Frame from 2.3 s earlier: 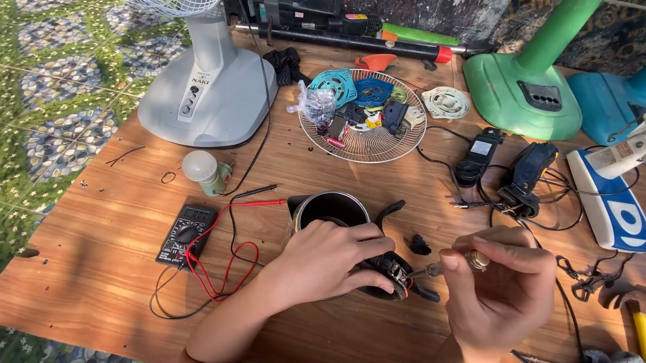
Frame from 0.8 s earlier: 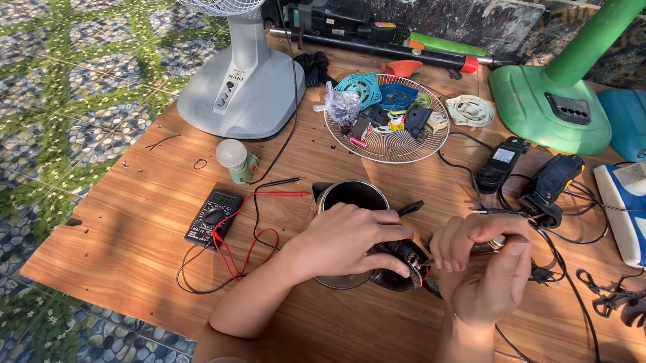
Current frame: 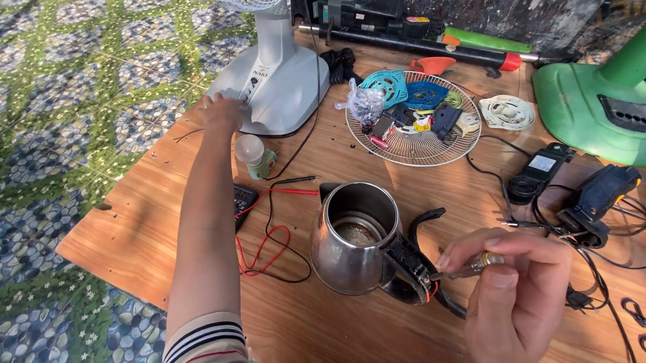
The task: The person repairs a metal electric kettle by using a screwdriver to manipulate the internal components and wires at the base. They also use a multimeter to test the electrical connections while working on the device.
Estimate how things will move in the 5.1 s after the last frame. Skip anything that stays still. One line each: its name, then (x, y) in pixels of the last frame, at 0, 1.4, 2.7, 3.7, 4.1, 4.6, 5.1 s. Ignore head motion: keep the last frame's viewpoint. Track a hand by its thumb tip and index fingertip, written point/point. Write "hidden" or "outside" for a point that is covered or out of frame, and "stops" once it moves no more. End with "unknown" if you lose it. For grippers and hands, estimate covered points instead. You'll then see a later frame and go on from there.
clear-handled tester screwdriver with brass cap: (469, 267) (470, 252) (503, 259) (484, 256) (492, 256) (498, 259) (479, 290)
steel electric kettle with black handle: (357, 240) (357, 240) (364, 224) (360, 224) (361, 221) (359, 221) (359, 215)
left hand: (229, 122)/(243, 101) (247, 105)/(254, 80) (457, 269)/(477, 240) (472, 286)/(457, 267) (473, 284)/(450, 264) (472, 288)/(451, 260) (409, 278)/(424, 251)
right hand: (504, 267)/(498, 251) (498, 256)/(494, 242) (515, 253)/(524, 228) (485, 257)/(500, 233) (485, 271)/(531, 237) (497, 275)/(540, 234) (455, 290)/(446, 281)

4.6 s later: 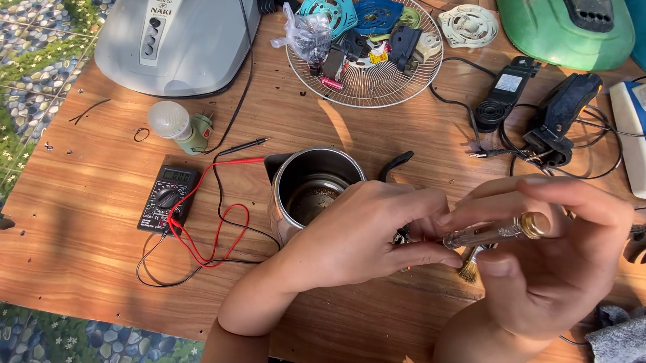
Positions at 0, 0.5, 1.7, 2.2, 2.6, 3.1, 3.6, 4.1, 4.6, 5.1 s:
clear-handled tester screwdriver with brass cap: (490, 233) (461, 253) (458, 218) (461, 163) (467, 165) (483, 171) (484, 189) (511, 201) (511, 197) (463, 226)
steel electric kettle with black handle: (315, 198) (316, 186) (326, 191) (331, 193) (312, 227) stops
left hand: (458, 267)/(430, 235) (383, 255)/(397, 222) (391, 262)/(402, 221) (394, 260)/(403, 221) (251, 57)/(231, 34) (217, 80)/(193, 75) (214, 83)/(184, 75) outside outside (242, 20)/outside
right hand: (490, 256)/(540, 194) (434, 258)/(423, 249) (448, 217)/(441, 225) (442, 169)/(446, 176) unknown

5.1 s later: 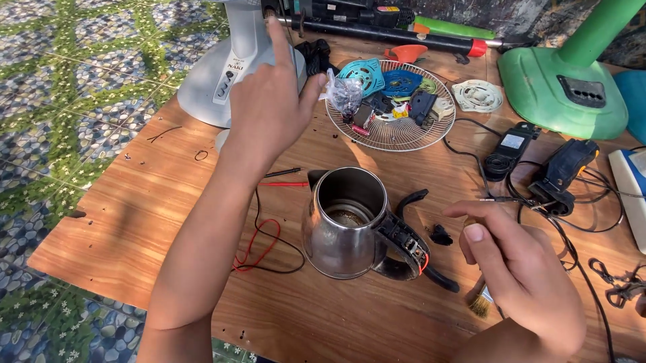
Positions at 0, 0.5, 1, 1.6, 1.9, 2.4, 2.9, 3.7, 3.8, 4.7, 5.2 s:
clear-handled tester screwdriver with brass cap: (471, 226) (515, 221) (500, 204) (485, 225) (487, 223) (470, 215) (485, 217) (485, 219) (484, 216) (484, 221) (487, 223)
steel electric kettle with black handle: (345, 224) (345, 224) (364, 217) (357, 206) (356, 204) (356, 200) stops
left hand: (319, 74)/(271, 23) (364, 181)/(354, 114) (393, 258)/(385, 165) (406, 255)/(410, 216) (403, 255)/(409, 218) (404, 254)/(407, 220) (408, 253)/(405, 217) stops
right hand: (474, 231)/(448, 217) (526, 219)/(483, 212) (503, 206)/(518, 185) (482, 231)/(519, 206) (487, 229)/(518, 200) (470, 219)/(505, 197) (486, 213)/(522, 205) (497, 207)/(507, 211) (495, 204)/(505, 206) (473, 215)/(487, 211) (484, 214)/(494, 212)

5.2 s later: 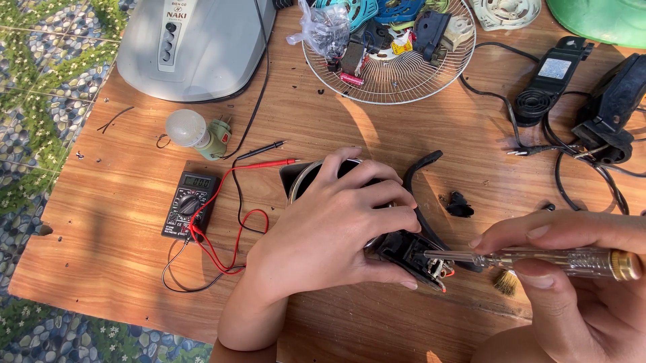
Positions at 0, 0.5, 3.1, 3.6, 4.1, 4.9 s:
clear-handled tester screwdriver with brass cap: (540, 261) (556, 266) (509, 223) (536, 225) (571, 228) (601, 273)
steel electric kettle with black handle: (335, 207) (335, 209) (355, 208) (348, 213) (341, 285) (341, 285)
grey fan's black power cord: (258, 101) (258, 101) (258, 101) (258, 101) (260, 63) (241, 55)
left hand: (419, 290)/(410, 234) (418, 289)/(411, 235) (457, 258)/(455, 206) (466, 260)/(466, 187) (239, 135)/(251, 132) (254, 109)/(278, 87)
right hand: (536, 249)/(550, 239) (557, 252)/(573, 242) (473, 237)/(476, 207) (512, 196)/(503, 173) (524, 229)/(519, 191) (553, 260)/(534, 209)

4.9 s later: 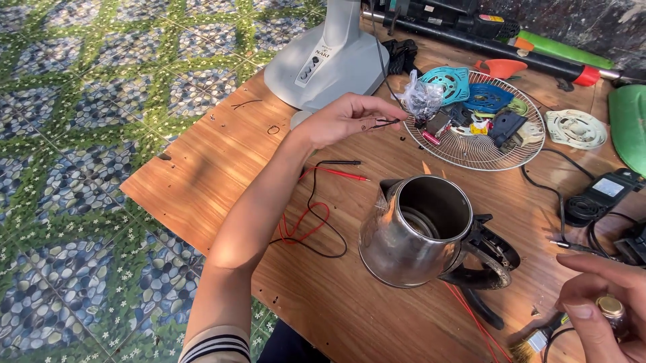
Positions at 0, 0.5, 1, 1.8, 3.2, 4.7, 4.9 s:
clear-handled tester screwdriver with brass cap: (611, 313) outside (543, 286) (515, 277) (514, 267) (532, 272) (530, 270)
grey fan's black power cord: (389, 91) (364, 99) (387, 118) (378, 119) (388, 120) (386, 110) (386, 115)
left hand: (382, 124)/(403, 117) (415, 138)/(424, 134) (462, 231)/(474, 230) (469, 214)/(465, 211) (474, 216)/(491, 197) (449, 192)/(456, 183) (448, 190)/(458, 178)
right hand: (574, 293)/(566, 255) (625, 277)/(614, 252) (502, 256)/(506, 239) (480, 231)/(477, 231) (489, 225)/(487, 231) (497, 227)/(490, 232) (497, 224)/(491, 235)

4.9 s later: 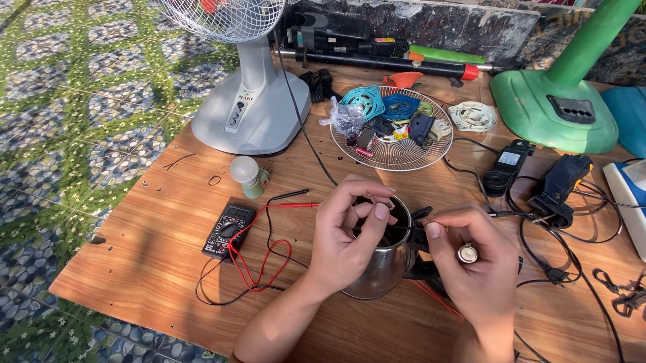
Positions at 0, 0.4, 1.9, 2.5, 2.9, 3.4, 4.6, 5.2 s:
clear-handled tester screwdriver with brass cap: (467, 254) (460, 257) (500, 253) (490, 257) (510, 259) (520, 260) (528, 259) (555, 272)
grey fan's black power cord: (316, 154) (323, 158) (306, 165) (305, 166) (310, 165) (311, 163) (267, 123) (285, 118)
left hand: (384, 207)/(390, 195) (409, 223)/(410, 204) (417, 233)/(414, 227) (418, 234)/(413, 228) (424, 240)/(418, 234) (414, 233)/(415, 222) (298, 142)/(301, 146) (314, 166)/(310, 132)
right hand: (432, 223)/(431, 232) (423, 225)/(419, 225) (463, 214)/(464, 219) (455, 217)/(455, 224) (463, 219)/(464, 227) (477, 216)/(478, 222) (502, 218)/(502, 262) (522, 223)/(515, 261)

